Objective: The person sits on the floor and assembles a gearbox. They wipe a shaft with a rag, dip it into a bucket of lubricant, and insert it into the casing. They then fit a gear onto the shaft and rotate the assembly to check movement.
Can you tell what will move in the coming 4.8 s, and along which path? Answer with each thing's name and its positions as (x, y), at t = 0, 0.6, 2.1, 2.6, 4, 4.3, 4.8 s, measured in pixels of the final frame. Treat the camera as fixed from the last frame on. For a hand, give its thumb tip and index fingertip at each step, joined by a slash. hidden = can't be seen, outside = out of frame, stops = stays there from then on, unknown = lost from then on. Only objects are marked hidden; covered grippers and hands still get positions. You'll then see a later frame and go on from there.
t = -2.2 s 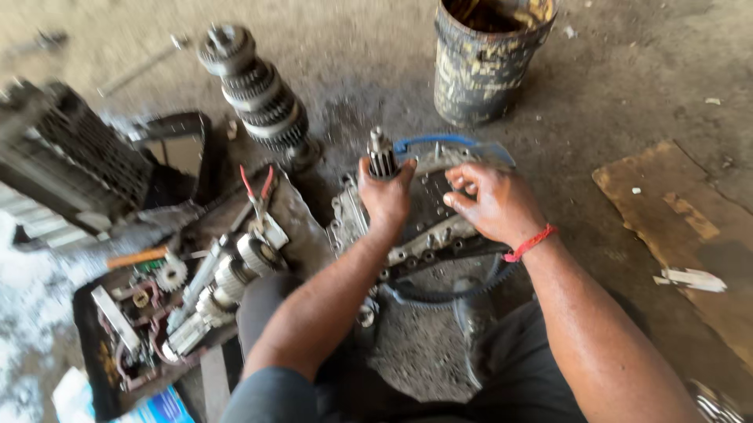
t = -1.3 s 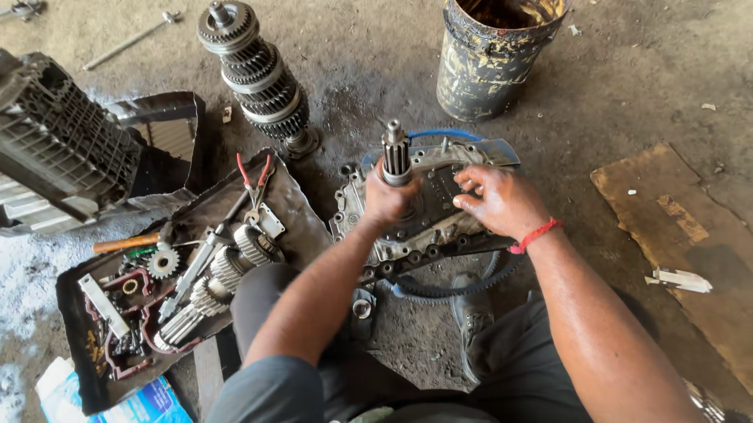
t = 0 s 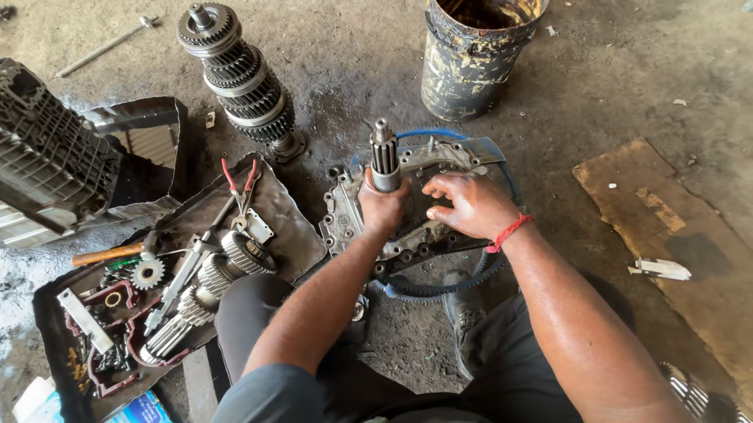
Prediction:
left hand: (408, 181)/(389, 174) (408, 187)/(384, 172) (412, 193)/(379, 159) (397, 188)/(379, 154) (393, 196)/(394, 172) (402, 172)/(392, 161) (406, 173)/(386, 160)
right hand: (431, 212)/(429, 190) (399, 205)/(401, 201) (403, 191)/(405, 185) (408, 179)/(420, 176) (406, 180)/(418, 179) (402, 191)/(413, 190) (409, 199)/(409, 168)

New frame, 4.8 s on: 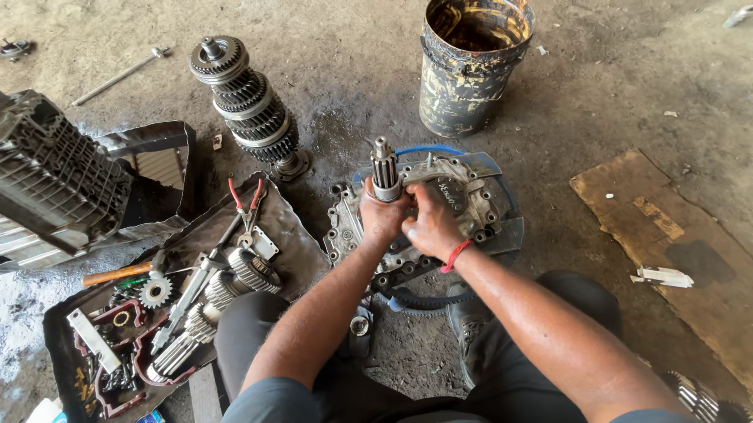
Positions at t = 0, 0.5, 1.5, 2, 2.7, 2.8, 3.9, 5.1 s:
splined steel shaft: (385, 175) (388, 173) (402, 173) (404, 174) (404, 164) (406, 162) (398, 169) (382, 173)
left hand: (408, 193)/(388, 181) (388, 192)/(387, 166) (415, 154)/(405, 126) (421, 163)/(416, 163) (412, 154)/(410, 155) (412, 153)/(410, 154) (405, 156)/(402, 155) (399, 160)/(397, 160)
right hand: (412, 218)/(410, 189) (395, 223)/(400, 186) (386, 196)/(394, 177) (405, 232)/(395, 212) (402, 219)/(393, 201) (403, 219)/(393, 202) (383, 205)/(387, 189) (387, 241)/(397, 202)

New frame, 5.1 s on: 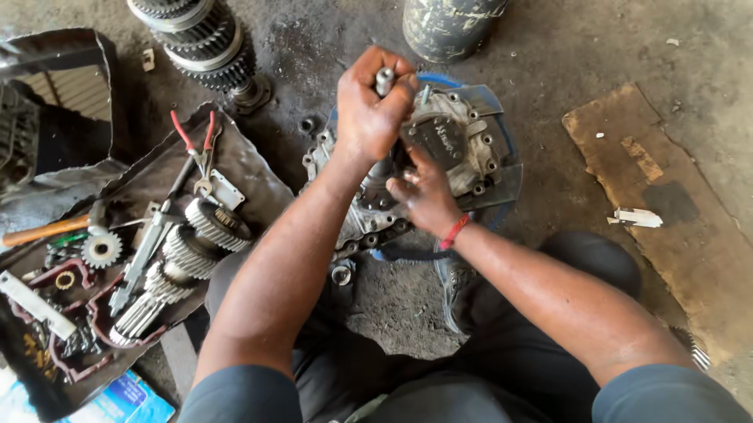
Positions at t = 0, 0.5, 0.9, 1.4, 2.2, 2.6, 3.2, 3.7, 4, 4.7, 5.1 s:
splined steel shaft: (384, 96) (390, 85) (388, 92) (386, 95) (389, 95) (392, 101) (398, 102) (392, 102) (396, 106) (393, 108) (412, 102)
left hand: (407, 79)/(404, 79) (413, 78)/(413, 74) (414, 82)/(412, 77) (407, 85)/(408, 84) (404, 87)/(406, 90) (411, 89)/(410, 91) (417, 95)/(415, 94) (409, 94)/(408, 94) (415, 101)/(412, 100) (412, 98)/(411, 95) (428, 95)/(426, 91)
right hand: (383, 182)/(393, 135) (361, 156)/(367, 123) (387, 174)/(378, 157) (373, 173)/(372, 154) (380, 180)/(373, 164) (388, 179)/(388, 169) (393, 176)/(387, 167) (370, 165)/(368, 144) (390, 171)/(380, 165) (381, 169)/(369, 154) (392, 176)/(375, 161)

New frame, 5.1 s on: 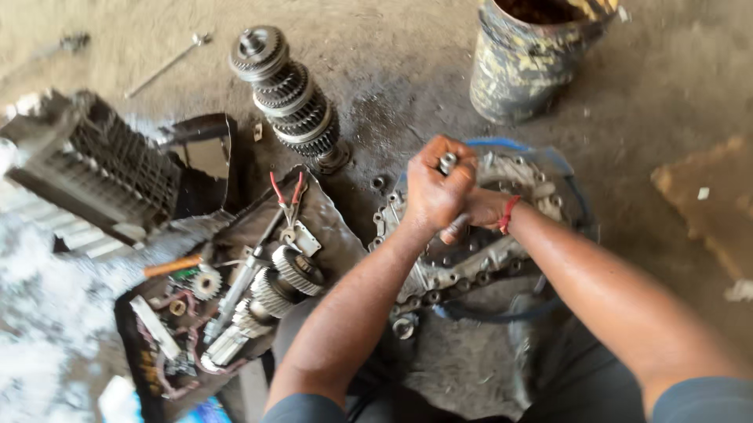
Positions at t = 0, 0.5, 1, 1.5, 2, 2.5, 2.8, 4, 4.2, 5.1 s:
splined steel shaft: (447, 173) (423, 177) (423, 171) (423, 167) (459, 206) (426, 190) (426, 179) stops
dark grey abrasive cloth: hidden hidden hidden hidden (525, 157) (568, 177) (506, 197) (490, 218) (481, 218) (452, 222)
left hand: (465, 161)/(463, 158) (443, 166)/(443, 164) (441, 157)/(444, 158) (442, 159)/(440, 160) (454, 153)/(447, 145) (432, 208)/(398, 179) (416, 222)/(403, 208) (467, 266)/(477, 245) (458, 258)/(468, 242) (441, 240)/(439, 232)
right hand: (436, 230)/(420, 216) (419, 234)/(410, 218) (410, 217)/(411, 204) (443, 229)/(428, 220) (512, 171)/(512, 124) (555, 185)/(563, 143) (515, 223)/(504, 175) (473, 229)/(480, 164) (475, 229)/(480, 178) (459, 218)/(464, 203)

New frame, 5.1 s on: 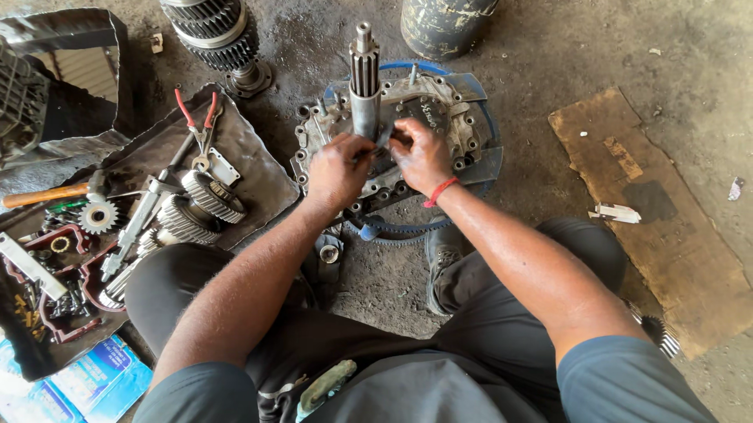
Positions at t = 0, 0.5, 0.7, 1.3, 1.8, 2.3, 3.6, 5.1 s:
splined steel shaft: (365, 85) (370, 78) (367, 72) (363, 75) (363, 73) (360, 84) (352, 76) (356, 102)
dark grey abrasive cloth: (384, 143) (361, 126) (370, 122) hidden hidden hidden hidden hidden
left hand: (372, 157)/(370, 149) (367, 125)/(351, 102) (379, 90)/(353, 62) (394, 78)/(378, 79) (397, 91)/(388, 84) (391, 94)/(380, 91) (383, 80)/(368, 80) (387, 109)/(374, 106)
right hand: (391, 143)/(396, 128) (369, 130)/(378, 117) (355, 127)/(371, 116) (364, 149)/(360, 136) (353, 150)/(358, 130) (363, 152)/(356, 141) (334, 158)/(341, 157) (372, 176)/(358, 169)

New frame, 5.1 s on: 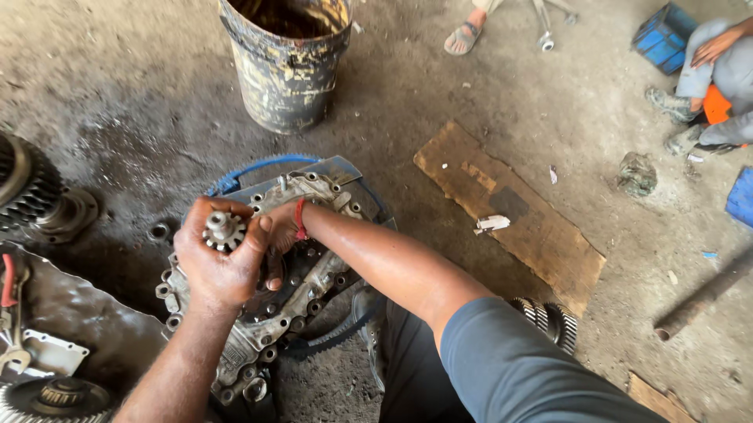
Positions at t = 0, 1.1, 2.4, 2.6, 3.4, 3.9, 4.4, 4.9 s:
splined steel shaft: (224, 231) (216, 212) (218, 218) (232, 222) (222, 219) (231, 225) (228, 233) (231, 213)
right hand: (263, 281)/(239, 276) (243, 281)/(234, 266) (236, 278)/(233, 249) (255, 281)/(241, 269) (245, 283)/(238, 259) (261, 289)/(242, 279) (242, 288)/(227, 261) (243, 277)/(235, 254)

